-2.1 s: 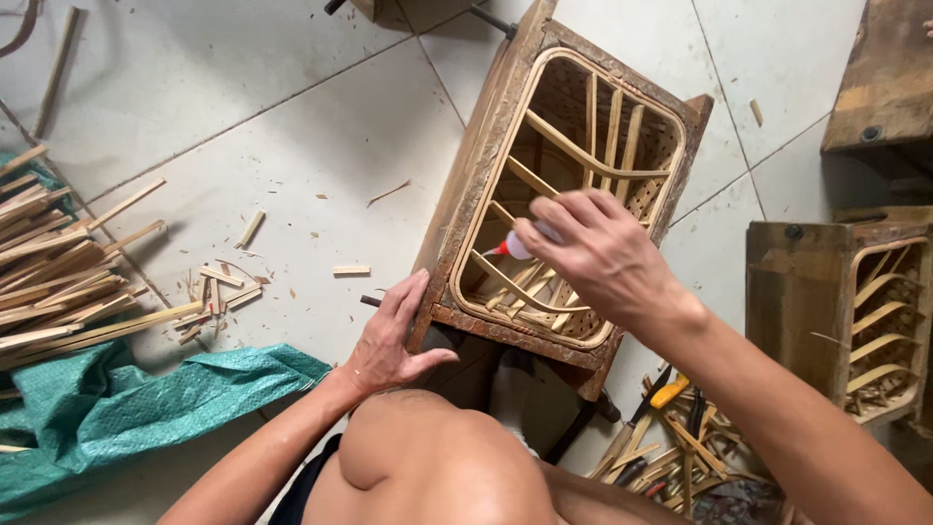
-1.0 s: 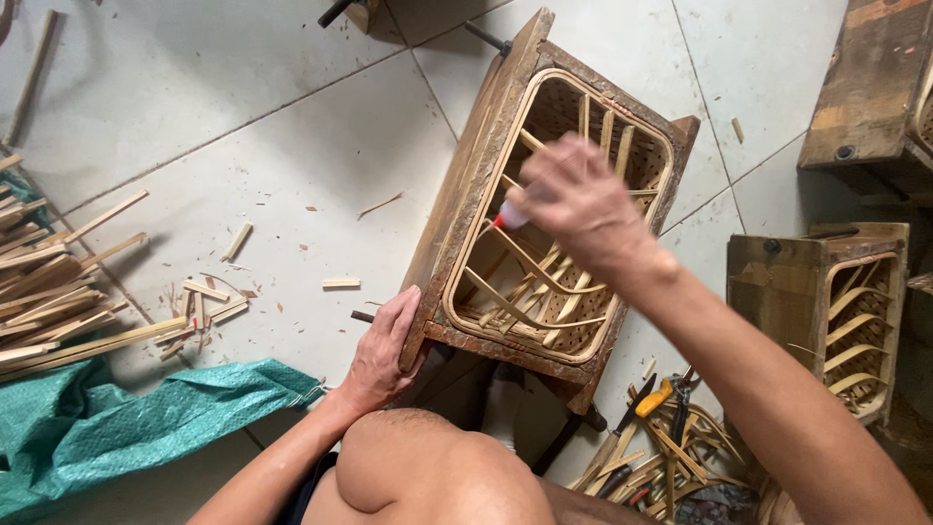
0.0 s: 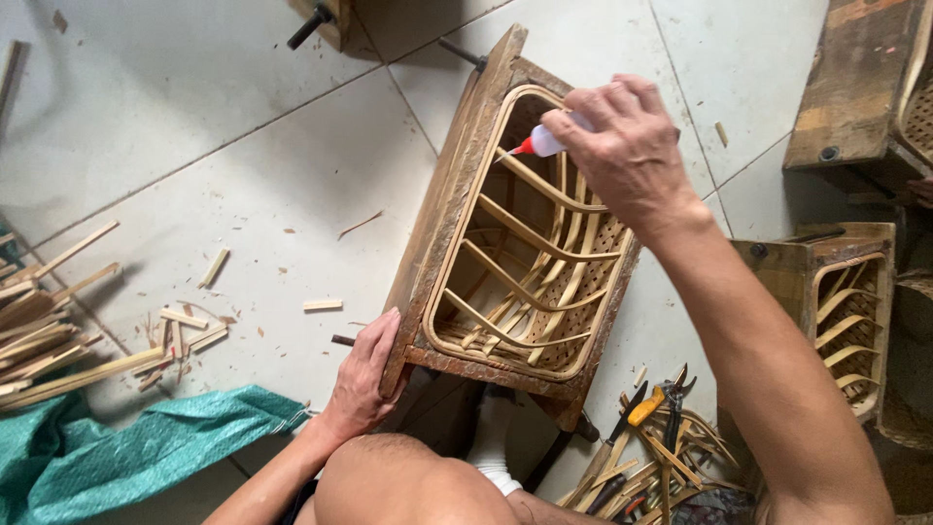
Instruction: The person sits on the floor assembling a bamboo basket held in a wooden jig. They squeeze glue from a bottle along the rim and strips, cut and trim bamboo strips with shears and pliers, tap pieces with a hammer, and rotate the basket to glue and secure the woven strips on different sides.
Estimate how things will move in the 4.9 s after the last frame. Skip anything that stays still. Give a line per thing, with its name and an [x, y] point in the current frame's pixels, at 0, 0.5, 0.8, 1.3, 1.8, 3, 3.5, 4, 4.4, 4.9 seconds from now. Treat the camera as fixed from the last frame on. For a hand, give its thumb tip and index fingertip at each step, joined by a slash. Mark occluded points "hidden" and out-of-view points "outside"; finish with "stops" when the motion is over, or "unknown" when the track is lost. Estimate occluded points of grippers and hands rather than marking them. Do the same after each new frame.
wooden jig holding a bamboo basket: [528, 233] [524, 237] [523, 237] [525, 239] [522, 236] [515, 242] [515, 242] [513, 246] [508, 249] [502, 250]
small glue bottle with red nozzle: [550, 139] [537, 130] [536, 113] [536, 100] [605, 72] [623, 127] [645, 128] [664, 156] [666, 165] [641, 282]
right hand: [566, 126]/[549, 116] [554, 116]/[543, 108] [551, 89]/[549, 88] [552, 76]/[545, 73] [616, 79]/[623, 51] [638, 132]/[638, 116] [658, 125]/[663, 124] [677, 161]/[678, 144] [678, 159]/[683, 155] [649, 274]/[624, 292]

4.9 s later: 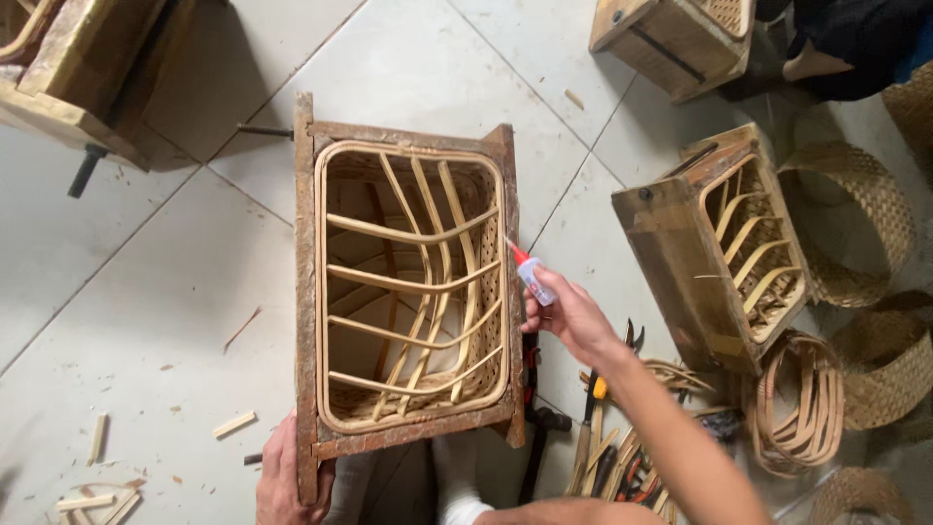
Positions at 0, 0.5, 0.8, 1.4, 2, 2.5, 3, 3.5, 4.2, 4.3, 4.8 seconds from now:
wooden jig holding a bamboo basket: [410, 289] [405, 289] [403, 289] [399, 278] [396, 280] [350, 281] stops
small glue bottle with red nozzle: [535, 279] [522, 271] [527, 311] [560, 302] [534, 290] [730, 286] [714, 503] outside hidden hidden hidden
left hand: [329, 455]/[290, 416] [328, 458]/[288, 420] [329, 459]/[288, 419] [318, 460]/[277, 415] [320, 468]/[274, 421] [307, 366]/[265, 272] [506, 521]/[555, 476] [432, 467]/[471, 454] outside/[507, 504] outside/[519, 513] outside
right hand: [538, 269]/[525, 293] [531, 263]/[515, 286] [533, 310]/[516, 328] [578, 300]/[565, 285] [551, 274]/[546, 267] [741, 305]/[730, 256] outside/[689, 509] outside outside outside outside

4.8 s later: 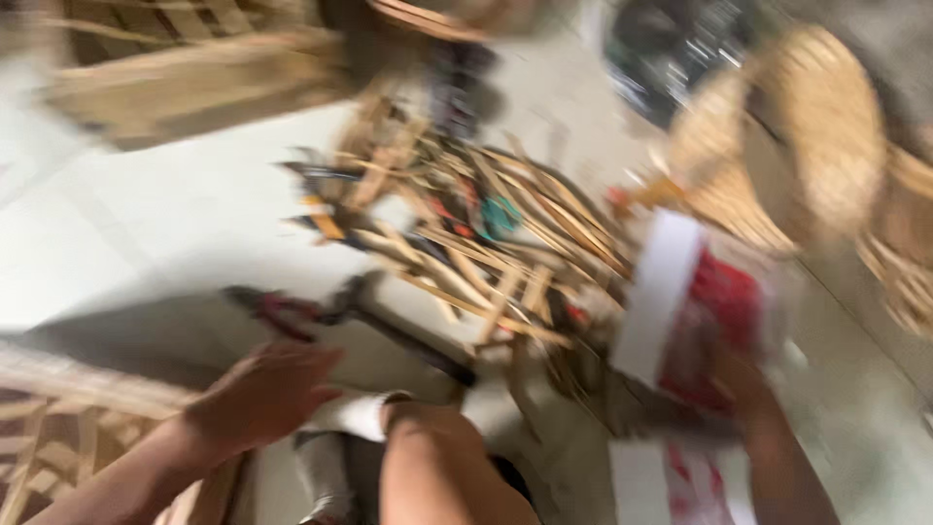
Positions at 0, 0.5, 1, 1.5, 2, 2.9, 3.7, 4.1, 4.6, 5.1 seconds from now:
small glue bottle with red nozzle: hidden hidden [393, 308] [402, 360] [318, 321] [263, 300] [286, 284] [228, 274] [148, 297] [89, 306]
large brass-handled shears: [435, 182] [435, 182] [435, 182] [435, 182] [435, 182] hidden [640, 170] [421, 257] [239, 247] [206, 241]
left hand: [334, 397]/[338, 351] [381, 341]/[370, 306] [412, 344]/[405, 318] [404, 372]/[407, 353] [326, 302]/[343, 325] [257, 275]/[279, 259] [294, 275]/[305, 250] [255, 261]/[234, 240] [168, 279]/[137, 260] [111, 282]/[70, 268]

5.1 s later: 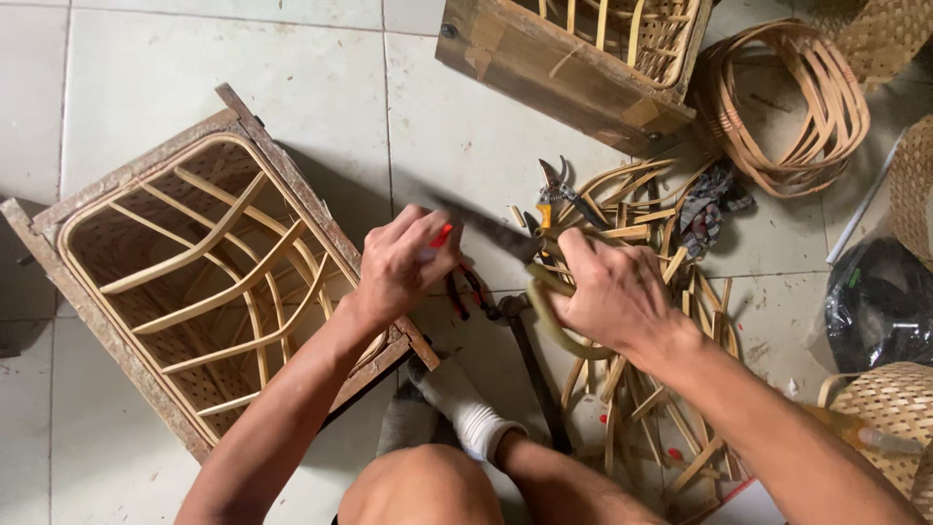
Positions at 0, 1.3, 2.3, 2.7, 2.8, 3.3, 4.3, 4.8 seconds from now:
small glue bottle with red nozzle: [430, 249] hidden hidden hidden [507, 325] [519, 343] [413, 325] [408, 335]
large brass-handled shears: [536, 260] [659, 476] [659, 476] [659, 476] [659, 476] hidden hidden hidden
thin glue applicator tip: hidden hidden hidden hidden hidden [640, 396] [426, 261] [420, 276]
right hand: [540, 275]/[568, 266] outside outside outside outside [668, 391]/[655, 375] [425, 275]/[411, 280] [408, 304]/[393, 299]

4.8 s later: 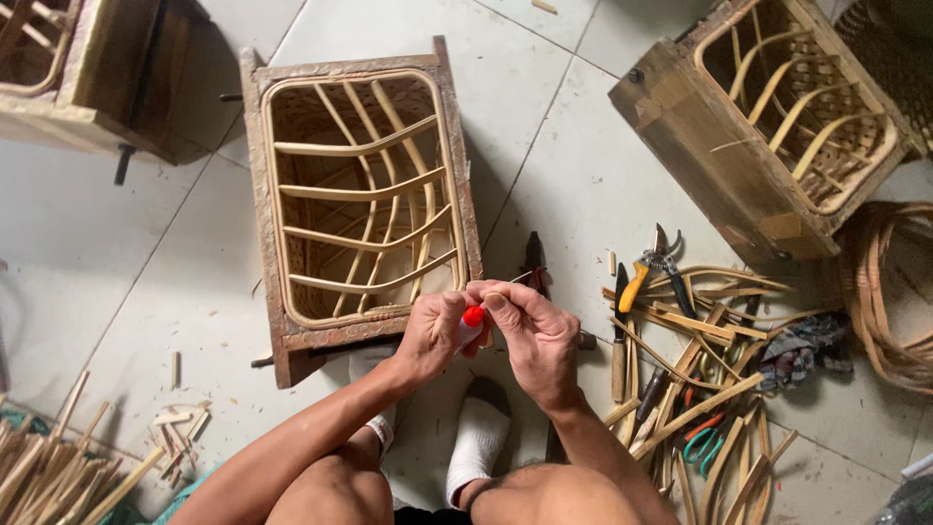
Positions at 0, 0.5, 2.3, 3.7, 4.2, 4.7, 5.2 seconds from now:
small glue bottle with red nozzle: [468, 327] [430, 303] hidden hidden hidden hidden hidden
green-handled scissors: [704, 445] [704, 445] [704, 445] [506, 317] [442, 266] [429, 262] [429, 262]
thin glue applicator tip: [513, 281] [421, 251] hidden hidden [427, 202] [407, 208] [404, 206]
left hand: [450, 294]/[482, 330] [377, 254]/[446, 295] [447, 307]/[461, 278] [436, 259]/[435, 216] [421, 258]/[413, 207] [409, 258]/[407, 209] [411, 259]/[405, 210]
right hand: [491, 300]/[479, 288] [433, 338]/[436, 302] [650, 321]/[646, 303] [490, 317]/[520, 295] [441, 279]/[462, 249] [433, 280]/[444, 236] [431, 280]/[448, 237]

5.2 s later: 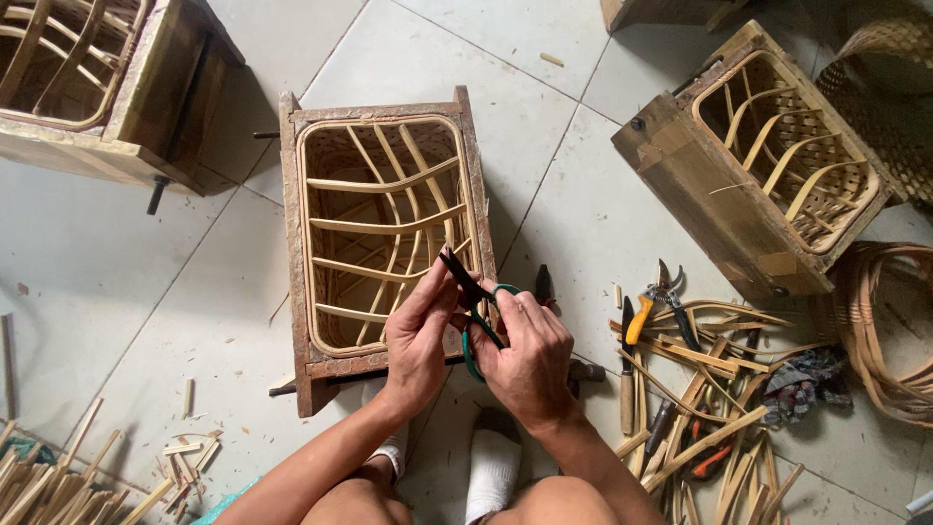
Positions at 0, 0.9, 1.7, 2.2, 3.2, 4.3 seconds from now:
wooden jig holding a bamboo basket: [386, 241] [386, 241] [386, 241] [386, 241] [386, 241] [408, 237]
small glue bottle with red nozzle: hidden hidden hidden hidden [369, 346] [398, 108]
green-handled scissors: [477, 303] [482, 311] [501, 316] [628, 423] [517, 458] hidden
thin glue applicator tip: [445, 248] [448, 248] hidden hidden hidden [358, 109]
left hand: [449, 298]/[445, 252] [452, 304]/[448, 261] [459, 304]/[459, 258] [447, 296]/[466, 278] [353, 317]/[379, 306] [315, 205]/[297, 178]
right hand: [470, 319]/[488, 279] [478, 328]/[496, 286] [499, 324]/[510, 296] [625, 417]/[647, 413] [370, 367]/[365, 351] [403, 126]/[398, 92]

